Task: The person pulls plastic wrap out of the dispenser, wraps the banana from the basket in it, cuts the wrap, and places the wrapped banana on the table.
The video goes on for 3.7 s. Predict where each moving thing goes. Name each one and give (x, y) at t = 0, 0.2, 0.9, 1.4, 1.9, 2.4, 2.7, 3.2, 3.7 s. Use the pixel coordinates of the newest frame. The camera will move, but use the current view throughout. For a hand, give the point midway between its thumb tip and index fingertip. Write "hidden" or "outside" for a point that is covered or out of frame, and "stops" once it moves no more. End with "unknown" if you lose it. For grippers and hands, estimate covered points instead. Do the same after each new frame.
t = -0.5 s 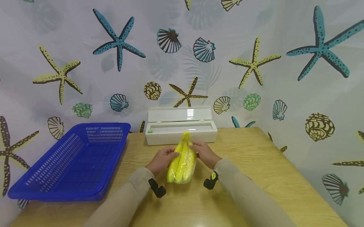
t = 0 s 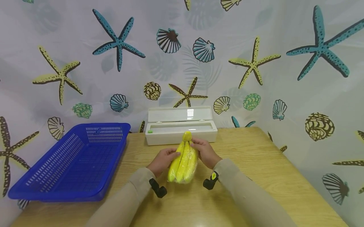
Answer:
plastic-wrapped bunch of yellow bananas: (184, 160) (184, 160) (183, 162) (177, 152) (174, 149) (168, 143) (156, 131) (128, 121) (100, 127)
left hand: (182, 150) (182, 151) (181, 150) (173, 140) (170, 140) (164, 139) (152, 130) (127, 121) (98, 128)
right hand: (190, 140) (189, 140) (189, 136) (186, 146) (183, 144) (185, 140) (189, 151) (199, 157) (198, 158)

